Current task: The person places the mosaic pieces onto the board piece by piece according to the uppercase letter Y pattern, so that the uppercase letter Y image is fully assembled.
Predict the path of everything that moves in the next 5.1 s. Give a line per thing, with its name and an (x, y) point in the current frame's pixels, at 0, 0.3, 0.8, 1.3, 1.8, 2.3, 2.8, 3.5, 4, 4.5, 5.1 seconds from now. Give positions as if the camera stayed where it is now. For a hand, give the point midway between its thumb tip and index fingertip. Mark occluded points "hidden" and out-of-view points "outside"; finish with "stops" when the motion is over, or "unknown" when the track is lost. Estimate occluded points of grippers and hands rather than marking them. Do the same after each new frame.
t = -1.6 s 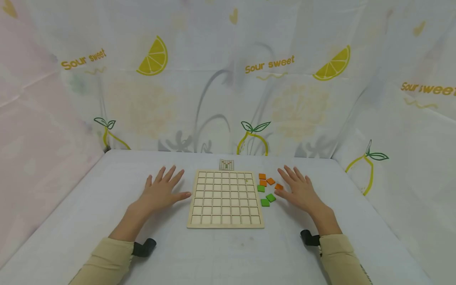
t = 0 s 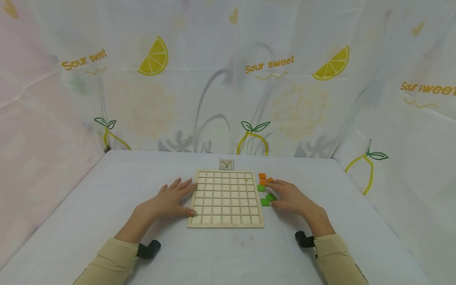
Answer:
green square mosaic tile: (271, 197) (271, 197) (271, 197) (271, 197) (271, 198) (271, 197) (270, 196) (266, 193) (261, 193) (255, 196) (246, 200)
right hand: (266, 194) (267, 197) (268, 199) (269, 200) (271, 200) (271, 201) (270, 200) (265, 195) (260, 195) (254, 198) (246, 202)

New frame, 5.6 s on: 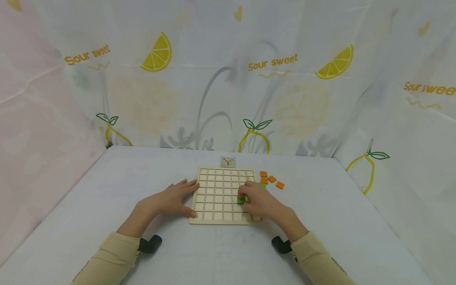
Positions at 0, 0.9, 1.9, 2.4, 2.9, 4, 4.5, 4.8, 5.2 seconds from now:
green square mosaic tile: (241, 201) (229, 206) stops
right hand: (240, 203) (228, 209) (226, 212) (226, 210) (225, 210) (239, 206) (247, 204) (252, 202) (255, 202)

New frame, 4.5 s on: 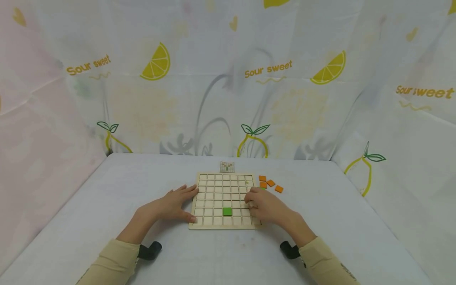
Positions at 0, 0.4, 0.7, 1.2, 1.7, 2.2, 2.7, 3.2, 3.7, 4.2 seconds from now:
green square mosaic tile: (264, 203) (264, 203) (264, 203) (264, 203) (265, 204) (265, 205) (264, 204) (261, 203) (257, 202) (252, 202)
right hand: (246, 207) (251, 206) (254, 205) (263, 207) (264, 208) (264, 208) (264, 206) (260, 206) (255, 204) (251, 204)

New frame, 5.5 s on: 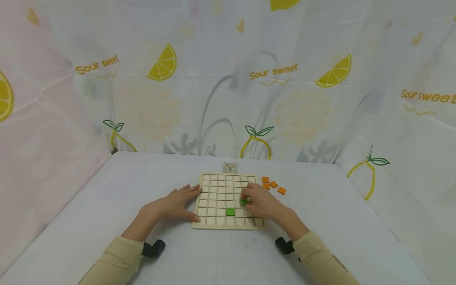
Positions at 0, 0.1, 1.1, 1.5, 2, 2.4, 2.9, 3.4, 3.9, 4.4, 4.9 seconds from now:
green square mosaic tile: (244, 203) (242, 203) (232, 204) stops
right hand: (241, 204) (240, 204) (230, 207) (229, 207) (227, 206) (228, 206) (233, 205) (241, 202) (250, 199) (255, 196) (259, 194)

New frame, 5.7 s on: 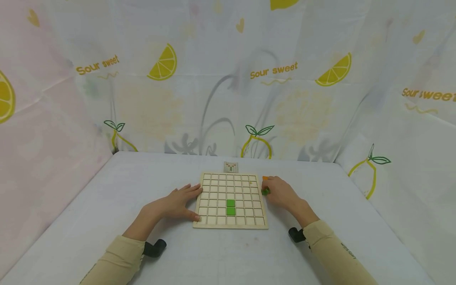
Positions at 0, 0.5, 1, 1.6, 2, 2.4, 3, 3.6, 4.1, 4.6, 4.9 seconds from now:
green square mosaic tile: (266, 191) (266, 192) (265, 191) (260, 193) (256, 194) (253, 194) (247, 194) (243, 194) (239, 195) (235, 196) (233, 196)
right hand: (263, 194) (264, 194) (263, 193) (258, 195) (254, 196) (250, 197) (246, 197) (241, 196) (236, 197) (232, 197) (231, 198)

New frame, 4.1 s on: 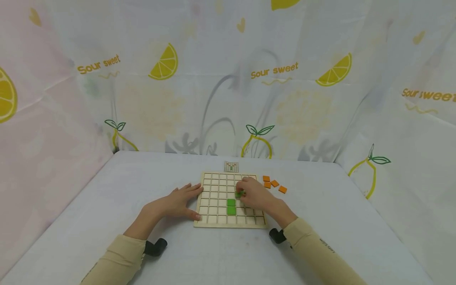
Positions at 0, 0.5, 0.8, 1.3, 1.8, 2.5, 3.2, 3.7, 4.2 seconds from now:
right hand: (237, 196) (233, 197) (231, 197) (229, 197) (228, 197) (230, 198) (235, 198) (242, 193) (254, 188)

